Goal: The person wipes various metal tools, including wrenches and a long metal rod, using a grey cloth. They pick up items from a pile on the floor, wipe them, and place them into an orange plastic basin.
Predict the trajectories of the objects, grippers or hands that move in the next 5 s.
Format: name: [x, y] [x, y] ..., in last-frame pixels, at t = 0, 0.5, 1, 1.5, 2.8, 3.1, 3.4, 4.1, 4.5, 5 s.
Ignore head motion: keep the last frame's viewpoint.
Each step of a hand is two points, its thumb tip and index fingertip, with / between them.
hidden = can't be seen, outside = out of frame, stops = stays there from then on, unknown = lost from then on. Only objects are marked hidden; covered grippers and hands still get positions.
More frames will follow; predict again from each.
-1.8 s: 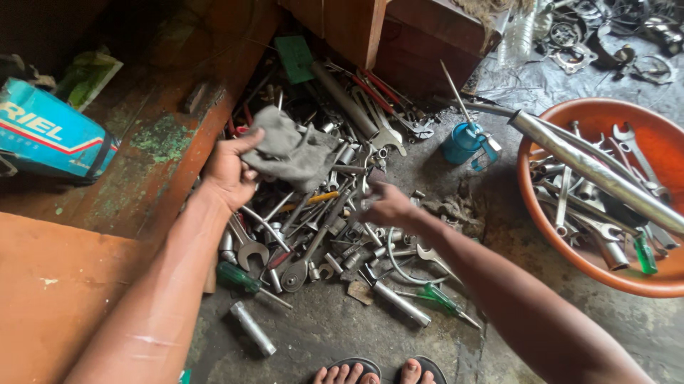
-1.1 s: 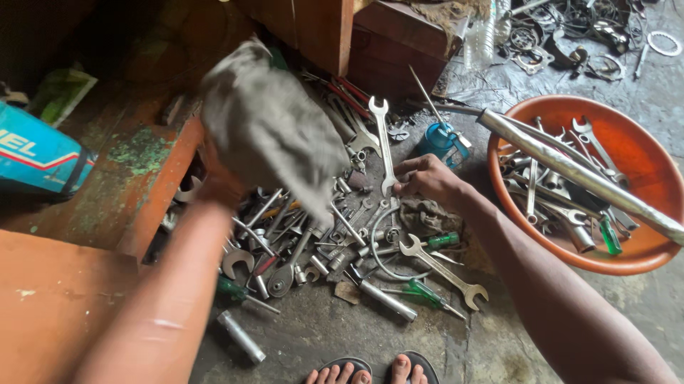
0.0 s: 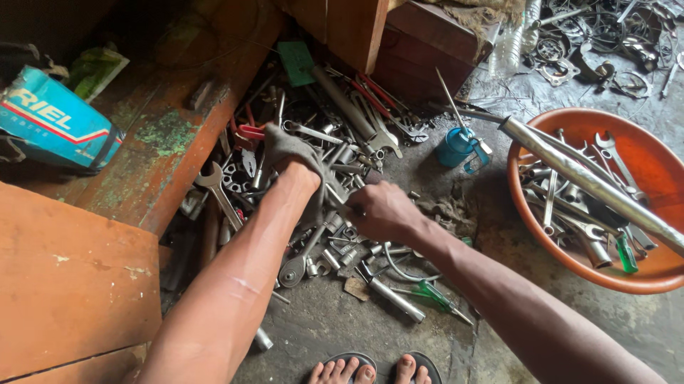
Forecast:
grey cloth: [296, 160] [312, 168] [316, 177] [302, 173] [328, 167] [321, 173] [303, 180] [306, 196] [294, 191] [283, 195]
double open-ended steel wrench: [333, 193] [347, 191] [375, 180] [343, 196] [338, 189] [312, 144] [295, 147] [325, 145] [317, 149] [309, 153]
left hand: [272, 130]/[306, 140] [289, 136]/[311, 146] [319, 147]/[327, 156] [287, 153]/[296, 163] [313, 133]/[334, 149] [319, 143]/[330, 153] [308, 143]/[322, 159] [326, 178]/[330, 192] [297, 180]/[296, 187] [281, 172]/[278, 175]
right hand: [350, 211]/[353, 220] [358, 201]/[353, 202] [420, 186]/[406, 183] [377, 199]/[367, 204] [342, 203]/[344, 201] [331, 197]/[333, 190] [322, 179]/[326, 183] [345, 127]/[340, 138] [343, 137]/[339, 148] [342, 138]/[338, 148]

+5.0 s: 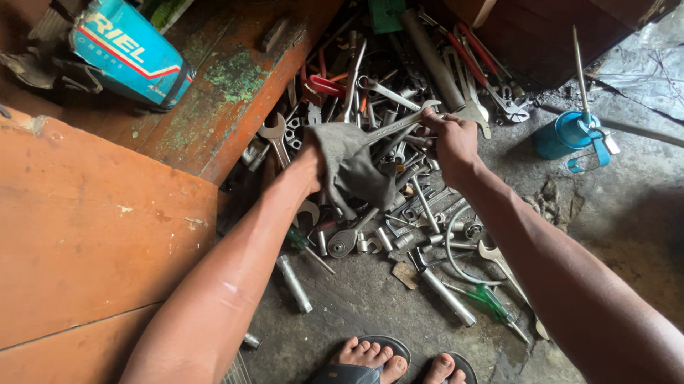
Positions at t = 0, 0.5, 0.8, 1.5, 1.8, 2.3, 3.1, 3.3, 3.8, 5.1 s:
grey cloth: [351, 165] [336, 154] [344, 158] [354, 143] [358, 145] [331, 121] [413, 130] [409, 131] [330, 131] [300, 87]
double open-ended steel wrench: [389, 129] [368, 136] [378, 132] [395, 120] [405, 118] [472, 120] [591, 192] [630, 216] outside outside
long flat-tipped metal rod: hidden hidden hidden hidden hidden hidden hidden hidden [411, 127] [432, 82]
left hand: [353, 140]/[349, 143] [307, 127]/[308, 132] [317, 127]/[317, 134] [346, 114]/[345, 121] [348, 113]/[345, 121] [314, 36]/[349, 101] [429, 71]/[447, 108] [418, 63]/[440, 103] [330, 66]/[348, 95] [246, 15]/[280, 47]
right hand: [429, 112]/[421, 122] [413, 132]/[408, 139] [423, 122]/[418, 128] [417, 108]/[414, 114] [436, 99]/[431, 107] [445, 131]/[443, 144] [678, 205]/outside [590, 182]/[590, 165] [439, 147]/[418, 135] [457, 106]/[449, 107]

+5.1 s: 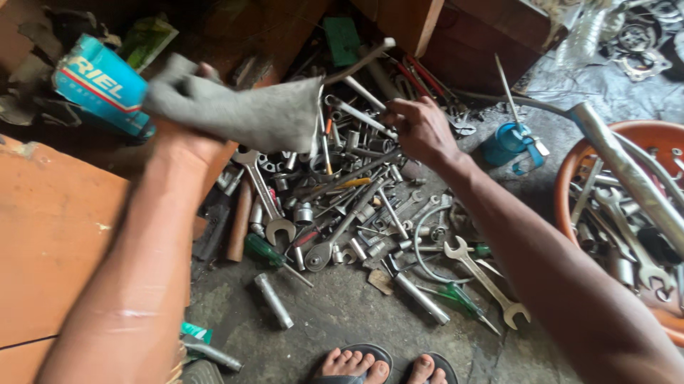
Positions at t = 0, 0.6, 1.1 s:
grey cloth: [240, 109] [234, 108] [360, 131]
long flat-tipped metal rod: [369, 97] [505, 84] [368, 153]
left hand: [178, 42]/[215, 71] [248, 58]/[261, 91] [327, 76]/[348, 99]
right hand: [394, 118]/[387, 119] [517, 134]/[500, 130] [371, 177]/[370, 162]

